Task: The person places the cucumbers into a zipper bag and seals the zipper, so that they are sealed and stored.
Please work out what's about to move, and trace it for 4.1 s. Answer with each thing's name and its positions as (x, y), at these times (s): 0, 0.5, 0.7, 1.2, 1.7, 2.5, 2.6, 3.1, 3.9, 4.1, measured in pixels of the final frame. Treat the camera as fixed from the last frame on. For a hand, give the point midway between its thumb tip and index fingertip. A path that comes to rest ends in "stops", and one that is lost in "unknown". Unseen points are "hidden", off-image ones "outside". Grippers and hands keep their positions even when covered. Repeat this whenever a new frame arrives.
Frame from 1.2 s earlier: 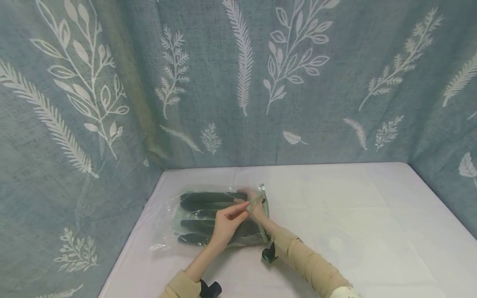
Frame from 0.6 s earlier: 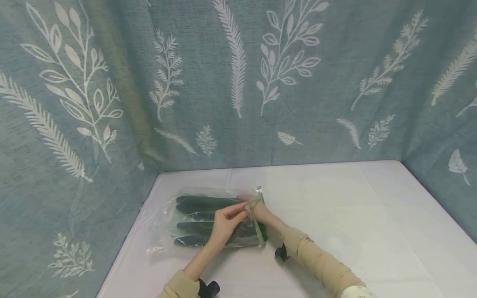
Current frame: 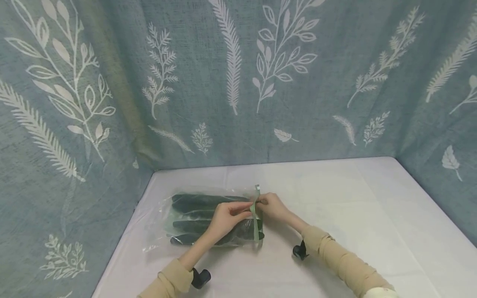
clear zipper bag with green print: (206, 219) (207, 220) (208, 220) (208, 220) (207, 219) (235, 191) (239, 189) (259, 199) (287, 203) (290, 205)
bunch of dark green cucumbers: (209, 219) (209, 219) (209, 219) (209, 219) (216, 217) (236, 198) (245, 200) (266, 210) (287, 229) (292, 230)
left hand: (243, 207) (247, 217) (250, 234) (250, 247) (241, 229) (183, 156) (181, 152) (197, 153) (321, 187) (318, 188)
right hand: (243, 201) (255, 189) (254, 185) (247, 190) (249, 194) (282, 162) (286, 154) (302, 158) (318, 186) (315, 189)

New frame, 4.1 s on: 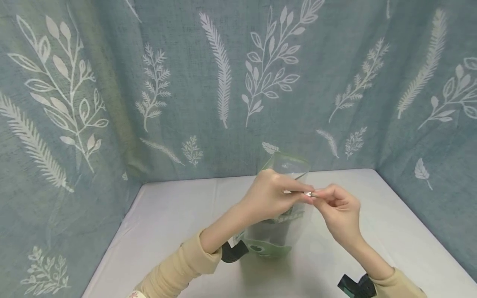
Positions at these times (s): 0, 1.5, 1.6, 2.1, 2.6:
clear zipper bag with green print: (276, 211) (256, 218) (255, 220) (267, 217) (267, 217)
bunch of dark green cucumbers: (273, 227) (252, 232) (253, 232) (253, 227) (256, 226)
left hand: (300, 195) (275, 181) (276, 182) (231, 177) (198, 174)
right hand: (298, 196) (292, 180) (293, 183) (312, 179) (321, 179)

